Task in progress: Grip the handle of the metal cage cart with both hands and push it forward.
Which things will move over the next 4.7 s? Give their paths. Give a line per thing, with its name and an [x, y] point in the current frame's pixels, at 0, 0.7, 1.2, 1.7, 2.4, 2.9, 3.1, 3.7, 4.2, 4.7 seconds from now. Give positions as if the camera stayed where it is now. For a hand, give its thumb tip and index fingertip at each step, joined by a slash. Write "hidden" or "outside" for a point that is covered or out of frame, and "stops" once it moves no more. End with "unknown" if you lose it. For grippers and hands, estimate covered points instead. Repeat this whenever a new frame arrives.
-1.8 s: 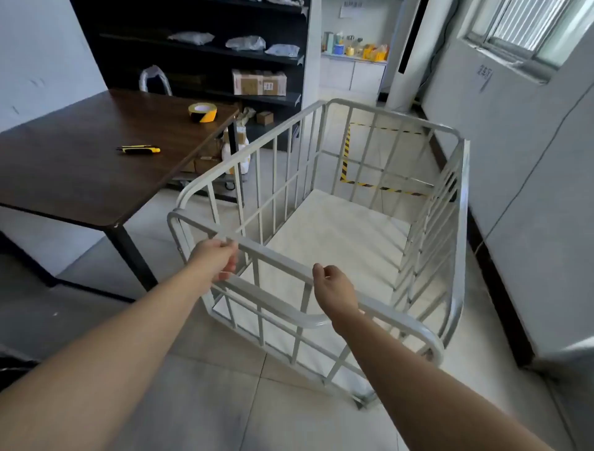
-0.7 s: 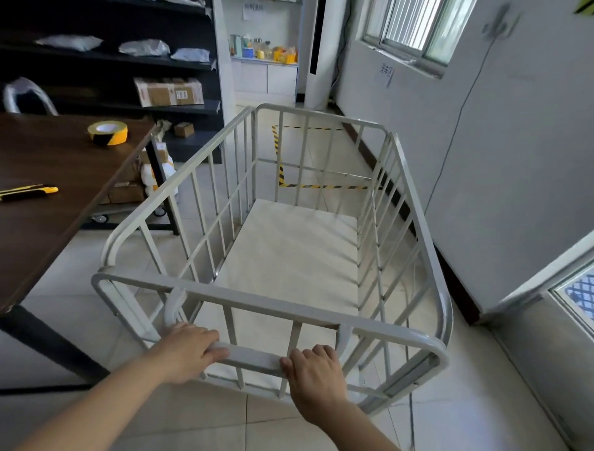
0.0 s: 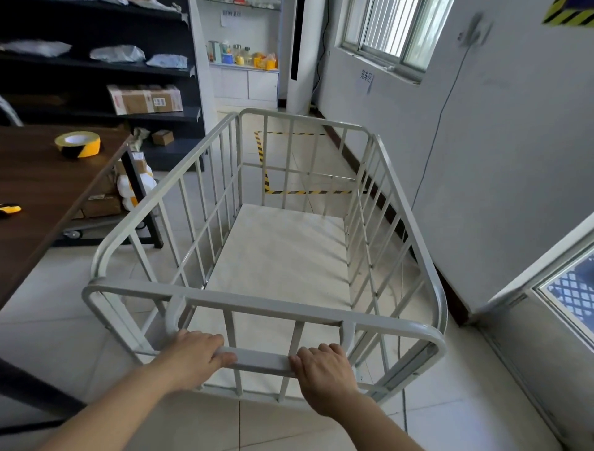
white metal cage cart: [282, 253] [287, 219] [294, 198] [293, 173] [295, 148] [303, 135] [303, 130] [300, 118] [304, 108] [308, 99]
left hand: [236, 348]/[215, 358] [252, 292]/[234, 299] [261, 261]/[246, 266] [273, 228]/[259, 233] [283, 193]/[271, 197] [288, 174]/[277, 178] [289, 168]/[280, 171] [291, 150]/[282, 154] [291, 138]/[283, 140] [293, 126]/[286, 129]
right hand: [294, 356]/[298, 367] [302, 292]/[303, 305] [304, 257]/[308, 272] [309, 223]/[314, 236] [312, 182]/[318, 197] [314, 164]/[318, 180] [314, 158]/[318, 173] [311, 141]/[317, 154] [309, 131]/[315, 144] [313, 116]/[315, 132]

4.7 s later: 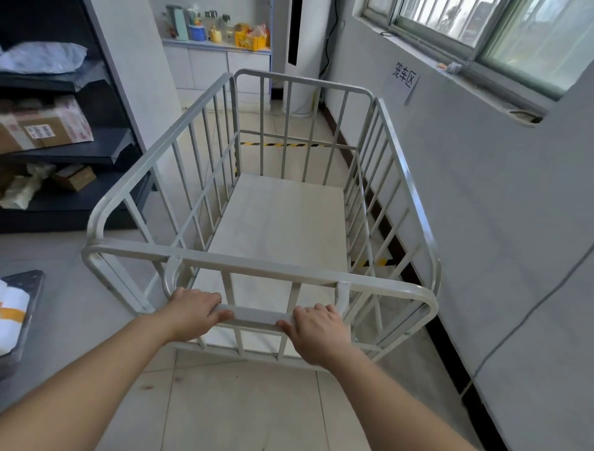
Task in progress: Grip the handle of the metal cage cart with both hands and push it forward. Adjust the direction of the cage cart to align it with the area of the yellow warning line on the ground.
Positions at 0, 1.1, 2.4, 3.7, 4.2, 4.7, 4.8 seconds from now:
white metal cage cart: [278, 223] [294, 146] [312, 110] [347, 106] [352, 105] [346, 100] [346, 100]
left hand: [233, 305]/[213, 314] [272, 199]/[258, 205] [300, 148]/[290, 155] [377, 137]/[372, 134] [368, 139]/[364, 139] [369, 125]/[349, 140] [369, 125]/[346, 140]
right hand: [283, 320]/[295, 318] [305, 201]/[317, 212] [324, 149]/[333, 160] [398, 130]/[394, 131] [395, 129]/[387, 127] [375, 126]/[368, 124] [372, 125]/[365, 123]

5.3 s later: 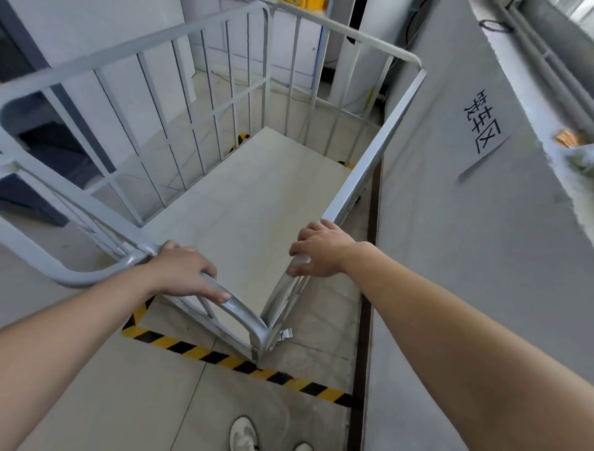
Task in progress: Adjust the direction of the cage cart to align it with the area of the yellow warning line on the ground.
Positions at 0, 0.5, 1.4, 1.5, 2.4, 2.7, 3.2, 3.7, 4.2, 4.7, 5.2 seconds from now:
white metal cage cart: [246, 195] [238, 200] [235, 194] [236, 194] [237, 189] [239, 186] [243, 183] [246, 184] [245, 184] [239, 178] [176, 172]
left hand: [236, 298]/[210, 289] [233, 289]/[211, 287] [231, 290]/[207, 287] [232, 289]/[209, 286] [232, 278]/[211, 276] [234, 277]/[212, 275] [233, 281]/[205, 280] [233, 276]/[207, 275] [233, 282]/[207, 280] [214, 282]/[209, 250] [123, 217]/[141, 202]
right hand: [287, 269]/[290, 249] [285, 271]/[288, 255] [281, 268]/[287, 253] [283, 268]/[287, 254] [283, 259]/[287, 246] [284, 257]/[287, 245] [284, 259]/[288, 249] [285, 258]/[289, 248] [285, 260]/[288, 250] [233, 288]/[243, 272] [171, 248]/[191, 270]

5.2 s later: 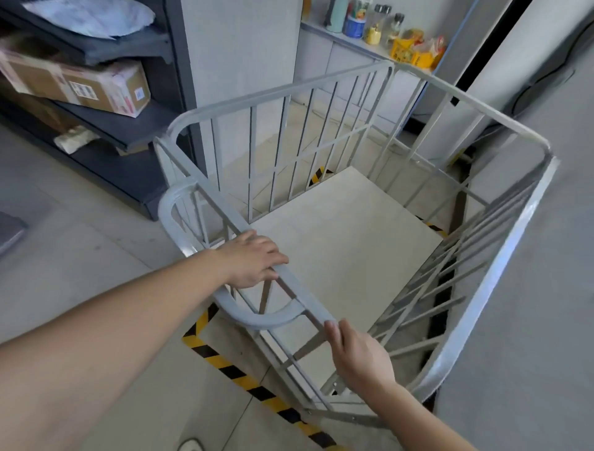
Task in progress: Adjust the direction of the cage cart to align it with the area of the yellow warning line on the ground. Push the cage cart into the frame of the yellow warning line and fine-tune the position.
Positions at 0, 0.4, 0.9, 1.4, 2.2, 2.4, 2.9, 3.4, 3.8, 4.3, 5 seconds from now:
white metal cage cart: [339, 240] [299, 220] [291, 188] [283, 164] [244, 146] [240, 147] [238, 144] [233, 125] [231, 125] [227, 129] [225, 133]
left hand: [280, 271]/[290, 255] [242, 233]/[253, 215] [209, 185]/[214, 180] [194, 161]/[187, 164] [189, 154]/[169, 162] [189, 161]/[165, 163] [182, 149]/[179, 154] [180, 138]/[197, 143] [178, 147]/[192, 151] stops
right hand: [326, 320]/[336, 345] [326, 315]/[337, 347] [235, 203]/[244, 224] [201, 173]/[212, 197] [184, 151]/[192, 179] [182, 155]/[188, 182] [183, 165]/[189, 193] [172, 147]/[166, 164] [172, 157]/[162, 167] stops

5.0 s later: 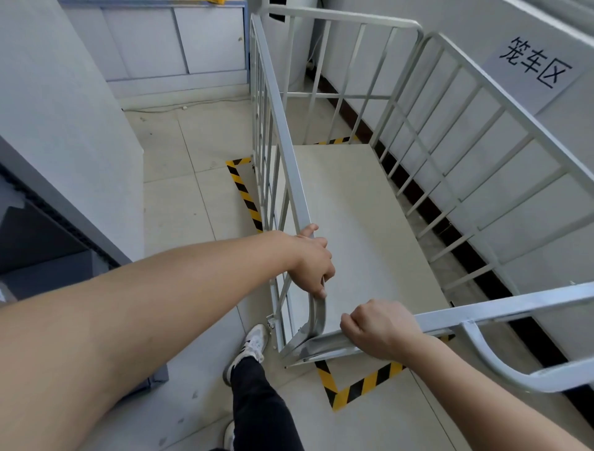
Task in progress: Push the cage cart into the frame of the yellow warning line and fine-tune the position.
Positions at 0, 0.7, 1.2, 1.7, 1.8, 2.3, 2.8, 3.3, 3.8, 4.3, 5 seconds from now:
white metal cage cart: [367, 223] [371, 220] [367, 219] [371, 220] [370, 219] [371, 214] [372, 214] [379, 219] [384, 211] [377, 206] [376, 201]

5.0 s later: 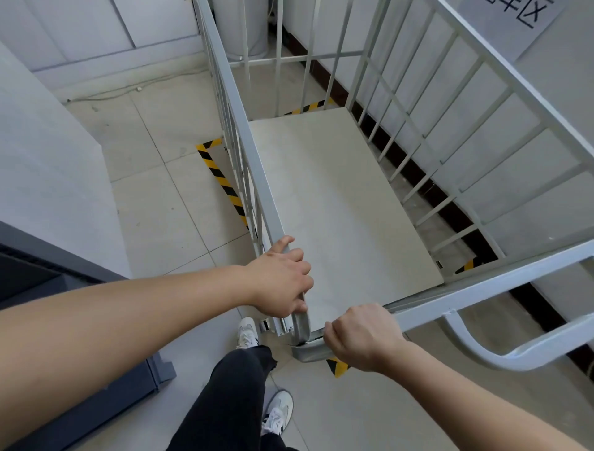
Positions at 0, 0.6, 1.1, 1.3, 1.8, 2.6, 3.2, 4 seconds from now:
white metal cage cart: [348, 200] [347, 212] [349, 213] [350, 212] [345, 224] [421, 218] [466, 218] [465, 216]
left hand: [311, 300]/[301, 289] [312, 301]/[302, 290] [311, 302]/[301, 290] [311, 303]/[299, 290] [311, 301]/[301, 285] [476, 282]/[446, 292] [492, 288]/[455, 300] [494, 287]/[454, 297]
right hand: [326, 317]/[358, 332] [326, 316]/[357, 335] [326, 316]/[356, 335] [328, 316]/[355, 336] [325, 314]/[353, 334] [508, 270]/[500, 272] [538, 280]/[522, 267] [544, 277]/[521, 263]

